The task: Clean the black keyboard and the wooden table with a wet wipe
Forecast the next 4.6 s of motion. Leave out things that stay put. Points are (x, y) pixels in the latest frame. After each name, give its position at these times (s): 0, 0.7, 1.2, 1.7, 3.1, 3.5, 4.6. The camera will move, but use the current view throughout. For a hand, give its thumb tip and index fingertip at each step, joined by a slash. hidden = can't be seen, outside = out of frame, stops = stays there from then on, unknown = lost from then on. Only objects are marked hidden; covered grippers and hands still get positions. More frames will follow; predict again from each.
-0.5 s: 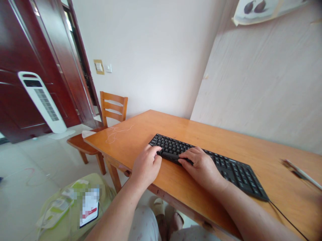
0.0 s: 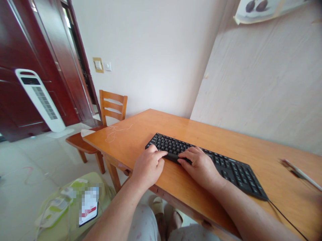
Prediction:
black keyboard: (204, 161) (204, 161) (204, 161) (204, 161) (203, 159) (212, 162) (237, 157)
white wet wipe: hidden hidden hidden hidden (146, 170) (142, 164) (154, 150)
left hand: (160, 158)/(168, 154) (161, 158)/(168, 153) (162, 160)/(170, 154) (164, 162)/(172, 154) (151, 146)/(151, 141) (150, 144)/(148, 142) (161, 135)/(158, 132)
right hand: (181, 160)/(178, 159) (187, 162)/(182, 161) (187, 162)/(180, 162) (187, 161)/(179, 160) (228, 136)/(226, 127) (247, 182)/(247, 149) (260, 205)/(252, 155)

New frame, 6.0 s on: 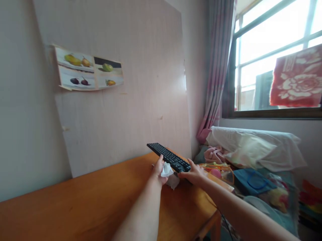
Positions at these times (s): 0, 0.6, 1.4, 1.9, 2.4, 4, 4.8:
black keyboard: (169, 157) (171, 160) (171, 164) stops
white wet wipe: (167, 171) (159, 170) (163, 188) (184, 184) (180, 190) (176, 193) (176, 193)
crumpled soiled wet wipe: (174, 181) (174, 181) (172, 170) (180, 160) (170, 166) (113, 206) (111, 194)
left hand: (164, 154)/(170, 161) (154, 158)/(158, 164) (160, 181)/(156, 177) (188, 192)/(186, 184) (179, 203)/(176, 196) outside unknown
right hand: (180, 174)/(188, 159) (178, 174)/(187, 162) (176, 170)/(175, 169) (183, 156)/(183, 156) (173, 165)/(172, 160) (92, 230)/(98, 216) (98, 187)/(102, 181)

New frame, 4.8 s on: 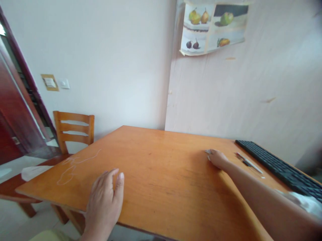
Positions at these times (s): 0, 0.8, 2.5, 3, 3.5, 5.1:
crumpled soiled wet wipe: (209, 154) (189, 170) (161, 183) (84, 165) hidden outside
left hand: (122, 178)/(118, 172) (103, 180)/(111, 170) (162, 203)/(169, 197) (85, 174)/(96, 168) unknown
right hand: (194, 143)/(195, 140) (190, 169)/(186, 163) unknown

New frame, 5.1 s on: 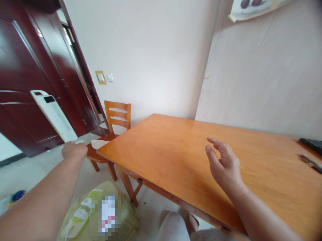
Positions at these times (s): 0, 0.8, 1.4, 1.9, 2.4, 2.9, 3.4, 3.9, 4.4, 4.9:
crumpled soiled wet wipe: (79, 142) (234, 168) (298, 200) (256, 138) (244, 132) (252, 197) (225, 142) (218, 125) (213, 177) (204, 159)
left hand: (90, 141)/(91, 140) (229, 156)/(243, 159) (200, 138)/(195, 137) (194, 148)/(193, 141) (197, 143)/(194, 137) (190, 134)/(186, 133) (188, 133)/(185, 133) (189, 135)/(187, 133) (184, 132)/(183, 130) (190, 138)/(189, 135)
right hand: (209, 148)/(208, 139) (231, 167)/(226, 152) (304, 215)/(282, 190) (251, 139)/(247, 139) (237, 136)/(235, 132) (264, 226)/(241, 197) (223, 145)/(217, 139) (209, 128)/(210, 124) (222, 197)/(206, 178) (207, 168)/(198, 156)

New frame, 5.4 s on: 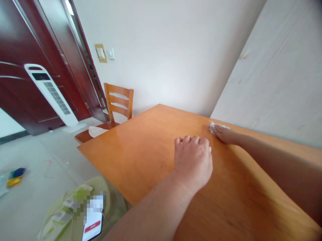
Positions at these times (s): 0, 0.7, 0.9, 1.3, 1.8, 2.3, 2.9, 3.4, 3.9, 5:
crumpled soiled wet wipe: (217, 178) (200, 173) (215, 224) (276, 224) (260, 212) (227, 218) (200, 155) (187, 139) (145, 123) (228, 146)
left hand: (209, 149)/(206, 149) (185, 130)/(184, 126) (188, 131)/(186, 127) (200, 141)/(195, 136) (268, 219)/(261, 186) (225, 235)/(240, 214) (198, 162)/(207, 159) (187, 144)/(193, 145) (154, 128)/(155, 126) (223, 148)/(233, 150)

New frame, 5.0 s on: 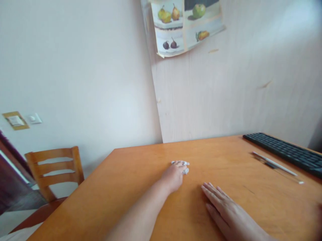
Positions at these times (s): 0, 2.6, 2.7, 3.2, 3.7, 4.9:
crumpled soiled wet wipe: (182, 167) (118, 151) (117, 152) (96, 179) outside (105, 170)
left hand: (179, 170)/(186, 168) (121, 153)/(120, 150) (120, 155)/(119, 152) (94, 185)/(102, 176) outside (107, 173)/(112, 169)
right hand: (209, 208)/(200, 191) (176, 164)/(177, 158) stops

